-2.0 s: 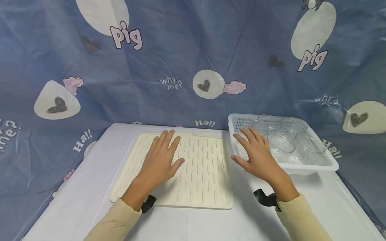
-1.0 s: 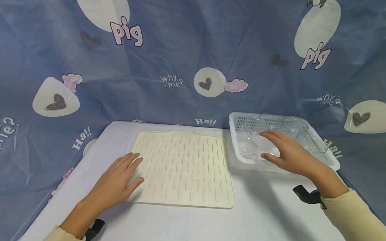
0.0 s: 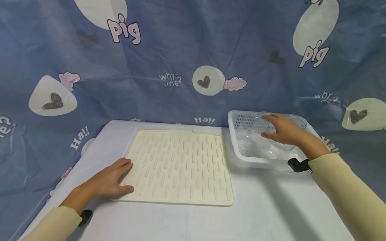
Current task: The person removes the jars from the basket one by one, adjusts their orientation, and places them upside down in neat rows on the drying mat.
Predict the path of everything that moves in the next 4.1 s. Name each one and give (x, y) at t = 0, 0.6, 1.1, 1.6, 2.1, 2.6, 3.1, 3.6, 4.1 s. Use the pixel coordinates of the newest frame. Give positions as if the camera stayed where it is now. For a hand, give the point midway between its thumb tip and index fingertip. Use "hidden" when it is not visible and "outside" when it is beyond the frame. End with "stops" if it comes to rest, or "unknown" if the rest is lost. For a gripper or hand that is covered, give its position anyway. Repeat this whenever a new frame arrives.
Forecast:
clear plastic jar: (249, 135) (249, 135) (249, 135) (249, 135) (248, 133) (248, 132) (254, 126) (263, 123) (261, 124)
right hand: (257, 127) (251, 123) (248, 124) (247, 126) (244, 127) (245, 124) (254, 119) (267, 114) (266, 115)

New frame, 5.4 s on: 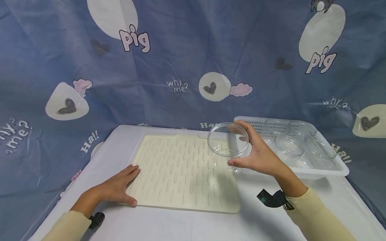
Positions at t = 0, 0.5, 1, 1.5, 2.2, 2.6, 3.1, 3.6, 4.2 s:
clear plastic jar: (227, 148) (218, 155) (220, 157) (221, 157) (209, 169) (209, 174) (206, 175) (205, 178) (206, 184)
right hand: (226, 141) (217, 150) (218, 152) (218, 154) (208, 168) (206, 173) (207, 174) (207, 179) (205, 183)

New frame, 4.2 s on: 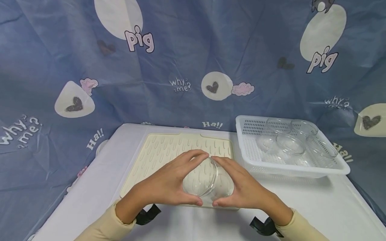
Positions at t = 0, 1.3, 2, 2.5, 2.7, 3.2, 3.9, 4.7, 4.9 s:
clear plastic jar: (208, 180) (209, 174) (214, 171) (214, 172) (224, 167) (215, 165) (211, 158) (204, 147) (202, 146)
left hand: (203, 179) (195, 166) (192, 161) (186, 165) (169, 173) (142, 187) stops
right hand: (207, 179) (224, 180) (224, 177) (224, 176) (233, 172) (226, 166) (218, 160) (206, 148) (202, 147)

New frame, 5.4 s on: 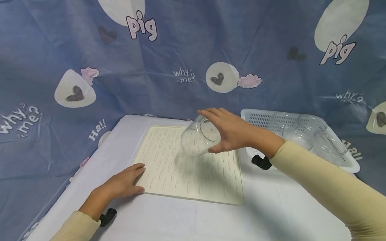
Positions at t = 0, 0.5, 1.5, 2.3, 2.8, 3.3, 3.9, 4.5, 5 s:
clear plastic jar: (200, 137) (192, 133) (185, 128) (177, 126) (170, 123) (169, 124) (166, 128) (163, 129) (161, 128)
right hand: (199, 131) (187, 128) (180, 123) (172, 119) (168, 114) (168, 115) (163, 119) (159, 120) (158, 120)

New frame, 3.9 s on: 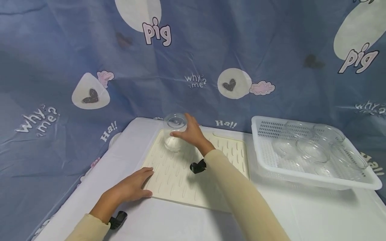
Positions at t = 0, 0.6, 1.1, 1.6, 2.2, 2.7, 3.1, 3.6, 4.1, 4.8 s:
right hand: (173, 123) (170, 124) (168, 123) (167, 124) (174, 118) (193, 126) (252, 122) (298, 145) (301, 151) (296, 152)

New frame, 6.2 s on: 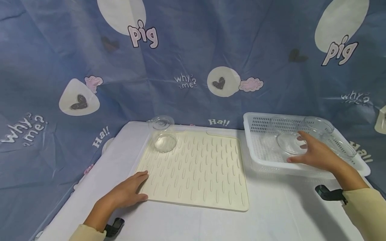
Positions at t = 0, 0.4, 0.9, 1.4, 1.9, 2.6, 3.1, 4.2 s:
clear plastic jar: (287, 148) (288, 146) (292, 137) (291, 130) (282, 128) (266, 132) (246, 139) (222, 151)
right hand: (288, 145) (289, 142) (295, 133) (297, 123) (283, 122) (266, 126) (245, 133) (222, 146)

